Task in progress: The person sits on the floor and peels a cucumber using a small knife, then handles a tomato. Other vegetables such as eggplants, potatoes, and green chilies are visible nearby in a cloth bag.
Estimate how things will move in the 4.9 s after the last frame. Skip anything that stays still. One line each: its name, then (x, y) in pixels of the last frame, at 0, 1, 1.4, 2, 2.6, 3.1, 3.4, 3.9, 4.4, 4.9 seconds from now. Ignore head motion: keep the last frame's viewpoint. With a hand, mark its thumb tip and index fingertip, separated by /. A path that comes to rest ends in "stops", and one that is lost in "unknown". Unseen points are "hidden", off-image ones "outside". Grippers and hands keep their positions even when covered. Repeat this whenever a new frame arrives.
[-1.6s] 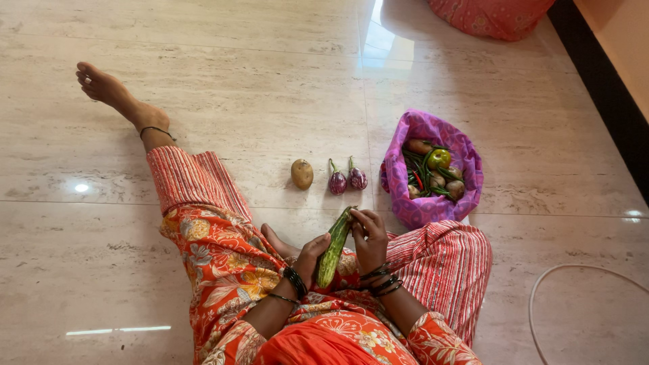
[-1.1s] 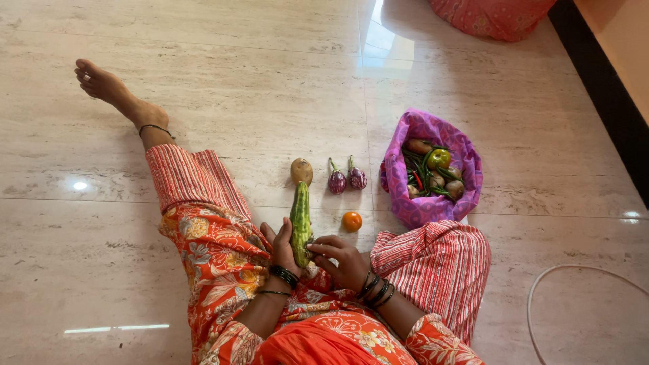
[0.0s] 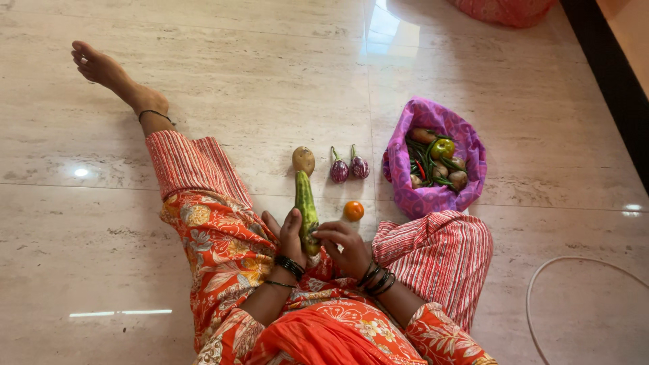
green cucumber: (306, 214) (324, 220) (301, 211) (325, 225) (316, 220) (322, 226) (301, 216) (321, 222) (320, 225) (307, 220)
small dark peeling blade: (313, 237) (330, 214) (312, 236) (333, 213) (321, 224) (330, 214) (312, 236) (327, 217) (328, 214) (312, 237)
left hand: (293, 209)/(306, 206) (316, 216)/(326, 213) (288, 211)/(274, 211) (318, 218)/(329, 219) (305, 211)/(321, 213) (314, 217)/(327, 216) (290, 210)/(299, 207) (317, 216)/(323, 213) (314, 217)/(324, 216) (295, 210)/(310, 211)
right hand: (325, 242)/(316, 234) (338, 222)/(334, 211) (322, 242)/(315, 231) (339, 221)/(336, 210) (328, 233)/(324, 223) (337, 224)/(332, 211) (320, 246)/(313, 234) (335, 224)/(331, 213) (335, 225)/(331, 213) (321, 244)/(316, 233)

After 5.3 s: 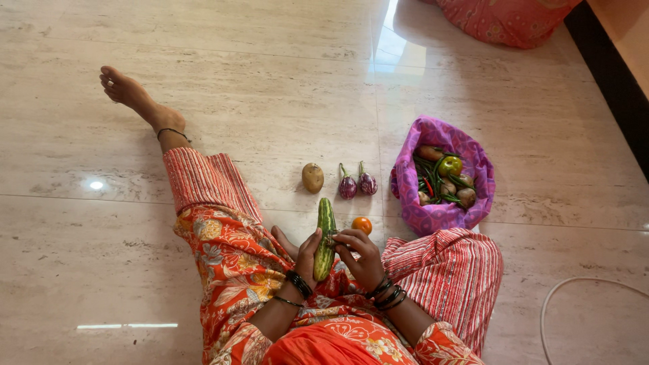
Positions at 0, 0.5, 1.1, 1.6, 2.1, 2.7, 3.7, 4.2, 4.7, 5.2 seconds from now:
green cucumber: (326, 239) (336, 249) (310, 236) (342, 255) (308, 234) (341, 253) (342, 254) (312, 230) (335, 248) (315, 231)
small dark peeling blade: (332, 239) (349, 224) (320, 252) (355, 222) (319, 254) (355, 221) (356, 219) (322, 248) (347, 226) (323, 247)
left hand: (317, 228)/(331, 229) (331, 238)/(343, 241) (296, 225)/(309, 221) (340, 245)/(348, 236) (296, 226)/(299, 221) (337, 240)/(348, 239) (339, 243)/(348, 240) (296, 226)/(301, 217) (332, 238)/(341, 236) (305, 227)/(313, 222)
right hand: (339, 248)/(335, 237) (354, 232)/(351, 221) (329, 260)/(323, 248) (359, 229)/(357, 219) (326, 261)/(319, 250) (359, 231)/(358, 221) (361, 229)/(359, 219) (330, 257)/(323, 244) (350, 235)/(350, 221) (330, 256)/(324, 243)

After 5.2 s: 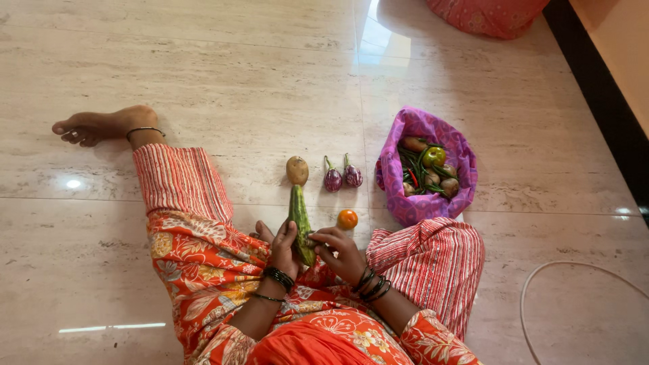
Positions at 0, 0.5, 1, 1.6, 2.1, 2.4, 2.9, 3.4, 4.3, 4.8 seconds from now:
green cucumber: (301, 224) (310, 240) (310, 240) (305, 235) (315, 234) (293, 225) (326, 243) (300, 229) (298, 231) (324, 248)
small dark peeling blade: (309, 240) (315, 233) (318, 229) (313, 235) (321, 228) (309, 241) (332, 221) (310, 241) (309, 243) (335, 218)
left hand: (291, 221)/(300, 216) (301, 230)/(314, 229) (302, 236)/(312, 232) (293, 231)/(307, 231) (306, 232)/(315, 227) (282, 223)/(292, 217) (320, 239)/(329, 234) (291, 224)/(301, 220) (286, 225)/(301, 223) (320, 237)/(329, 234)
right hand: (318, 249)/(311, 236) (322, 242)/(318, 226) (324, 239)/(319, 224) (320, 246)/(314, 230) (329, 236)/(322, 222) (320, 249)/(309, 237) (338, 229)/(333, 214) (322, 247)/(311, 236) (319, 250)/(309, 238) (341, 227)/(336, 214)

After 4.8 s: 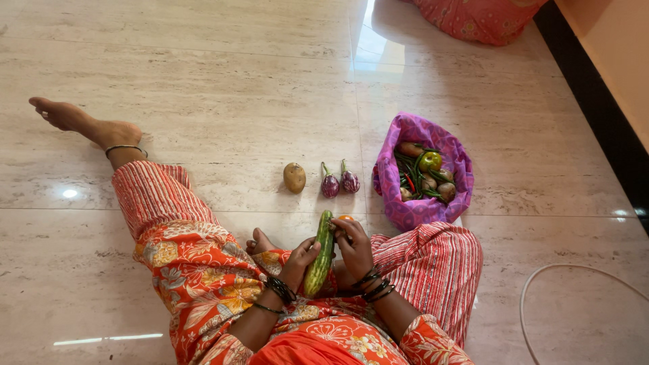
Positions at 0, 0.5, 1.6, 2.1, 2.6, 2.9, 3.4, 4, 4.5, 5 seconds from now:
green cucumber: (321, 254) (298, 237) (295, 238) (319, 249) (308, 240) (295, 237) (324, 256) (299, 237) (319, 257) (299, 236)
small dark peeling blade: (332, 224) (309, 246) (304, 254) (326, 229) (316, 237) (305, 254) (338, 223) (305, 252) (331, 225) (304, 249)
left hand: (317, 244)/(326, 241) (286, 232)/(298, 228) (283, 231)/(295, 228) (315, 241)/(325, 236) (305, 236)/(312, 231) (285, 232)/(296, 227) (320, 248)/(326, 238) (286, 232)/(297, 227) (314, 242)/(326, 242) (284, 232)/(297, 230)
right hand: (338, 233)/(333, 220) (319, 252)/(309, 242) (314, 260)/(304, 250) (331, 236)/(326, 226) (323, 244)/(317, 234) (313, 258)/(305, 248) (342, 230)/(340, 220) (314, 256)/(305, 247) (336, 232)/(333, 221) (316, 257)/(305, 244)

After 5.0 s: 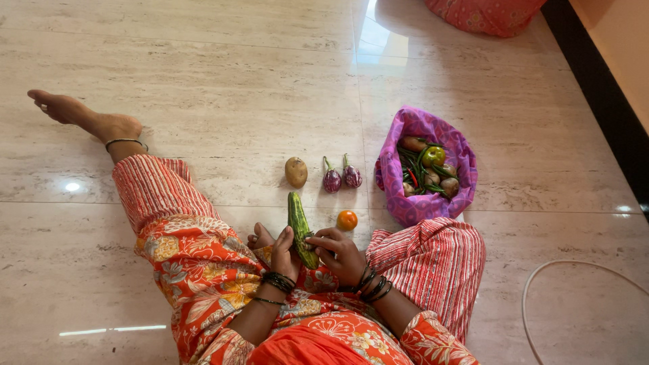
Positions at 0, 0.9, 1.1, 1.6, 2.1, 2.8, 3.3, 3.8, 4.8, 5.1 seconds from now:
green cucumber: (301, 230) (323, 252) (314, 241) (300, 232) (318, 243) (302, 232) (299, 231) (309, 234) (297, 233) (300, 234)
small dark peeling blade: (306, 243) (339, 214) (319, 229) (301, 252) (324, 227) (308, 242) (301, 253) (309, 243) (299, 255) (297, 259)
left hand: (286, 226)/(300, 224) (320, 238)/(328, 237) (305, 230)/(317, 233) (285, 225)/(301, 226) (312, 234)/(323, 236) (289, 227)/(303, 225) (285, 228)/(297, 226) (300, 227)/(311, 226) (284, 225)/(297, 226) (284, 227)/(299, 229)
right hand: (318, 252)/(308, 239) (345, 223)/(343, 210) (325, 236)/(320, 225) (312, 263)/(302, 252) (330, 233)/(325, 222) (319, 251)/(309, 240) (313, 263)/(301, 255) (319, 248)/(310, 239) (309, 265)/(297, 256) (309, 268)/(297, 262)

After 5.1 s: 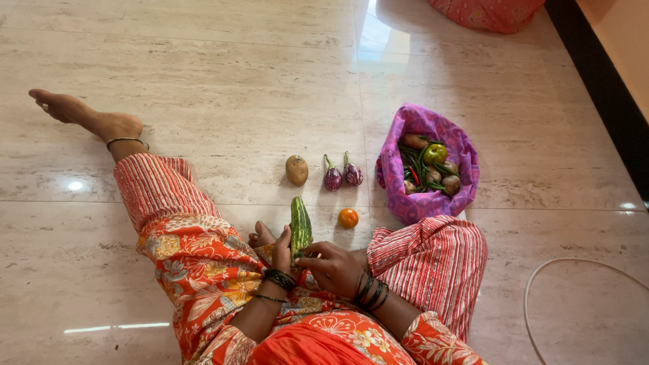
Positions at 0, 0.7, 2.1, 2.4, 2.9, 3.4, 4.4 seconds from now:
green cucumber: (301, 232) (312, 238) (301, 230) (304, 231) (320, 243) (321, 245) (303, 233)
small dark peeling blade: (298, 258) (311, 242) (298, 256) (300, 251) (329, 220) (332, 219) (302, 252)
left hand: (285, 225)/(301, 227) (301, 226)/(314, 227) (285, 226)/(307, 226) (288, 225)/(309, 227) (311, 230)/(326, 232) (316, 234)/(327, 235) (288, 221)/(308, 227)
right hand: (310, 266)/(298, 260) (322, 248)/(312, 238) (313, 266)/(298, 258) (312, 276)/(301, 254) (338, 228)/(332, 216) (339, 225)/(334, 215) (315, 256)/(303, 248)

